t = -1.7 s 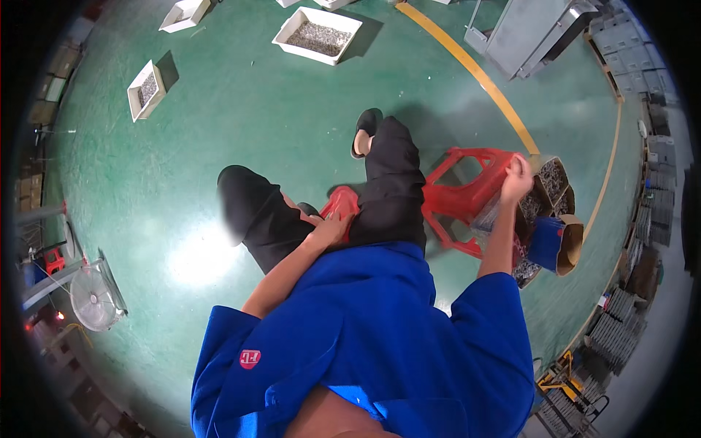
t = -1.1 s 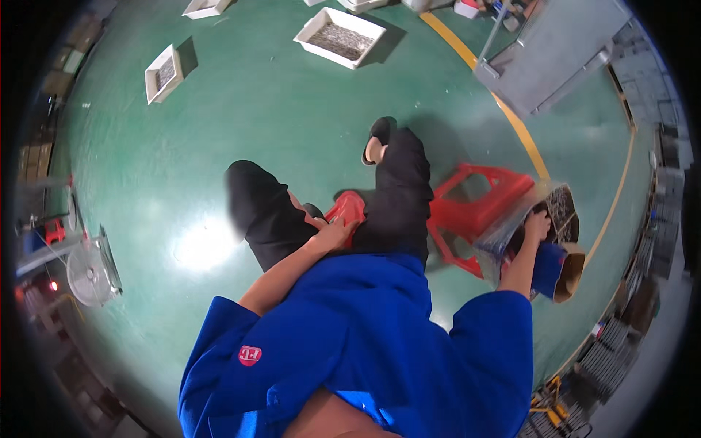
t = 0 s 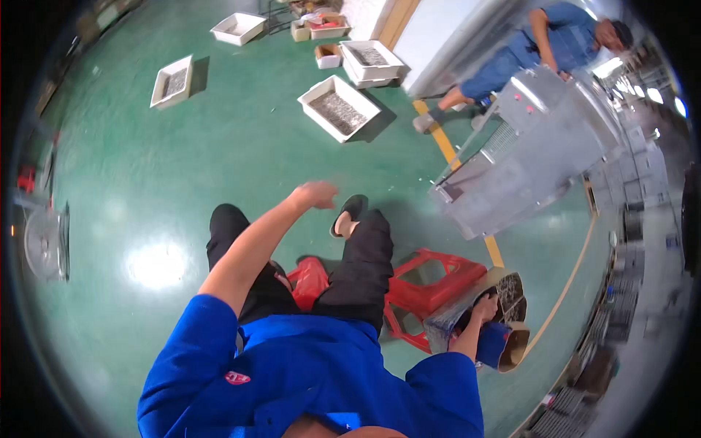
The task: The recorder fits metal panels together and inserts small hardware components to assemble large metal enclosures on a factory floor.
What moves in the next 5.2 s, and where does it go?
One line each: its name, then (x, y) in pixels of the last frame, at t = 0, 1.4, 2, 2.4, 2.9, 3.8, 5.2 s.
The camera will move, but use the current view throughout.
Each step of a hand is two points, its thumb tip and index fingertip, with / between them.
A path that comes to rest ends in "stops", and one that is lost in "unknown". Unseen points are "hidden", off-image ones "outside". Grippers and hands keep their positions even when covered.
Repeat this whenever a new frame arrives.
gray metal enclosure with red-trimmed window: (528, 148) (528, 148) (528, 148) (528, 148) (528, 148) (429, 140) (365, 144)
left hand: (332, 209)/(333, 194) (322, 243)/(333, 243) (313, 248)/(320, 251) (315, 246)/(313, 265) (348, 233)/(334, 262) (360, 252)/(343, 279) (318, 318)/(317, 333)
right hand: (487, 294)/(491, 296) (313, 266)/(312, 262) (317, 260)/(316, 252) (356, 252)/(359, 249) (410, 250)/(413, 248) (400, 231)/(401, 231) (355, 357)/(356, 354)

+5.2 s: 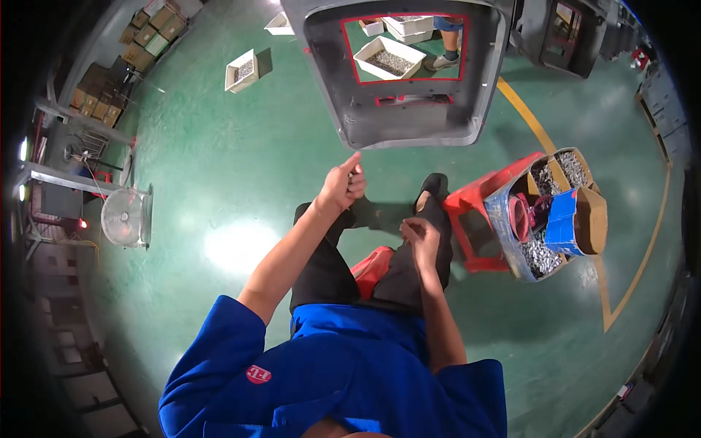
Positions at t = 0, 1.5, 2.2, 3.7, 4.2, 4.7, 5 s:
gray metal enclosure with red-trimmed window: (403, 60) (403, 60) (403, 60) (348, 48) (328, 65) (283, 99) (262, 120)
left hand: (358, 155)/(357, 172) (341, 188)/(343, 204) (371, 200)/(372, 218) (351, 179)/(349, 152) (340, 188)/(336, 163) (317, 198)/(307, 174) (311, 203)/(300, 179)
right hand: (406, 224)/(407, 222) (383, 133)/(383, 131) (374, 212)/(378, 209) (431, 238)/(436, 239) stops

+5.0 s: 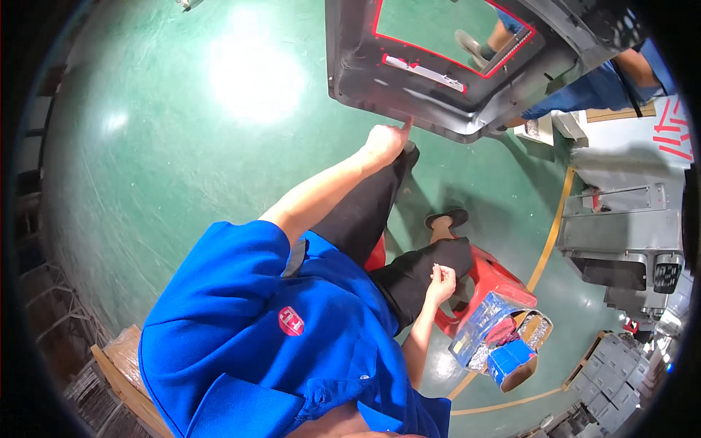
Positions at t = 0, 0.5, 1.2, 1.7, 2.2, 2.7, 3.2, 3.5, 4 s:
gray metal enclosure with red-trimmed window: (460, 49) (423, 42) outside (439, 7) outside (477, 28) stops
left hand: (393, 142)/(410, 116) (393, 144)/(404, 121) (384, 126)/(397, 111) (369, 113)/(381, 99) (348, 89)/(360, 78) (495, 260)/(486, 262) (544, 318)/(537, 319) (534, 320)/(531, 314) (512, 323)/(519, 322)
right hand: (437, 264)/(439, 269) (437, 262)/(439, 266) (433, 256)/(435, 260) (527, 370)/(529, 371) (524, 381)/(525, 382) (544, 366)/(551, 373) (512, 375)/(514, 372) (516, 382)/(517, 375) (524, 387)/(522, 385)

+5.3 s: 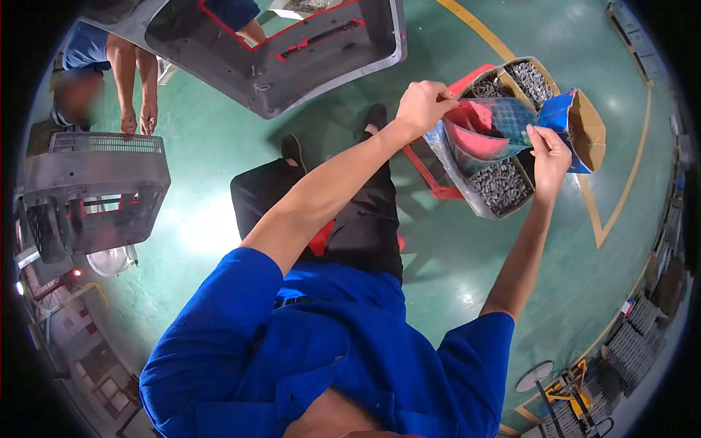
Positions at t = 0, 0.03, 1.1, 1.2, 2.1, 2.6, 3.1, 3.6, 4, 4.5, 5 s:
gray metal enclosure with red-trimmed window: (93, 197) (93, 197) (93, 197) (93, 197) (93, 197) (93, 197) (93, 197) (93, 197) (93, 197) (93, 197) (155, 184)
clear sheets of green dot stickers: (493, 126) (493, 126) (393, 211) (346, 226) (188, 181) (132, 266) (128, 348) (127, 355) (119, 351) (130, 325) (129, 299)
left hand: (455, 105)/(449, 101) (454, 105)/(449, 103) (356, 204)/(339, 160) (305, 200)/(287, 177) (186, 184)/(187, 175) (130, 251)/(133, 248) (133, 344)/(133, 344) (131, 354)/(130, 354) (120, 349)/(119, 348) (115, 308)/(119, 304) (113, 280)/(110, 275)
right hand: (531, 127)/(533, 127) (532, 128)/(534, 127) (421, 173)/(426, 166) (372, 181)/(375, 175) (182, 174)/(169, 170) (122, 251)/(115, 252) (128, 344)/(123, 343) (126, 353)/(122, 349) (115, 347)/(114, 345) (113, 290)/(113, 291) (120, 256)/(121, 255)

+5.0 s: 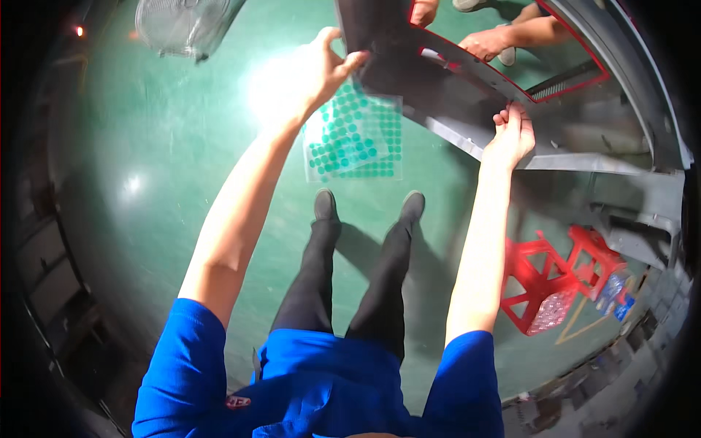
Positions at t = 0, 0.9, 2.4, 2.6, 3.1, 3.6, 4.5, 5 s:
gray metal enclosure with red-trimmed window: (515, 71) (475, 38) (453, 22) (446, 19) (405, 11) (381, 10) (403, 16) (401, 7)
clear sheets of green dot stickers: (353, 134) (345, 146) (366, 146) (369, 146) (368, 148) stops
left hand: (370, 60)/(342, 34) (344, 82)/(332, 75) (352, 84)/(341, 67) (350, 82)/(342, 69) (351, 85)/(338, 73) (351, 87)/(334, 75) (344, 88)/(332, 76) (344, 84)/(336, 82)
right hand: (515, 102)/(516, 103) (568, 74)/(563, 70) (548, 44)/(546, 43) (546, 39)/(545, 38) (540, 27)/(540, 29) (521, 6)/(521, 15) (528, 17)/(531, 18) (520, 9)/(524, 8)

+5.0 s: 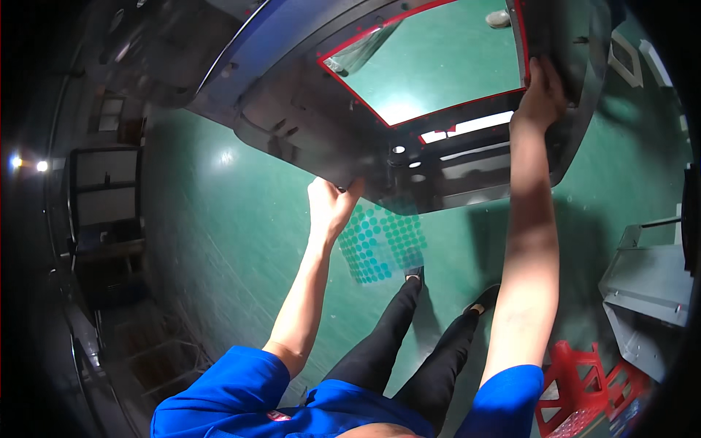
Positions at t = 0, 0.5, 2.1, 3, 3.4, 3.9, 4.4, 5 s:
gray metal enclosure with red-trimmed window: (405, 93) (421, 100) (471, 37) (601, 415) hidden hidden hidden hidden
clear sheets of green dot stickers: (381, 243) (384, 241) (397, 230) hidden hidden hidden hidden outside
left hand: (358, 180)/(354, 176) (366, 181)/(358, 172) (369, 175)/(343, 152) unknown
right hand: (534, 60)/(541, 55) (520, 48)/(537, 44) (477, 373)/(484, 361) (495, 422)/(494, 418) outside outside/(514, 436) (607, 419)/(618, 411) unknown

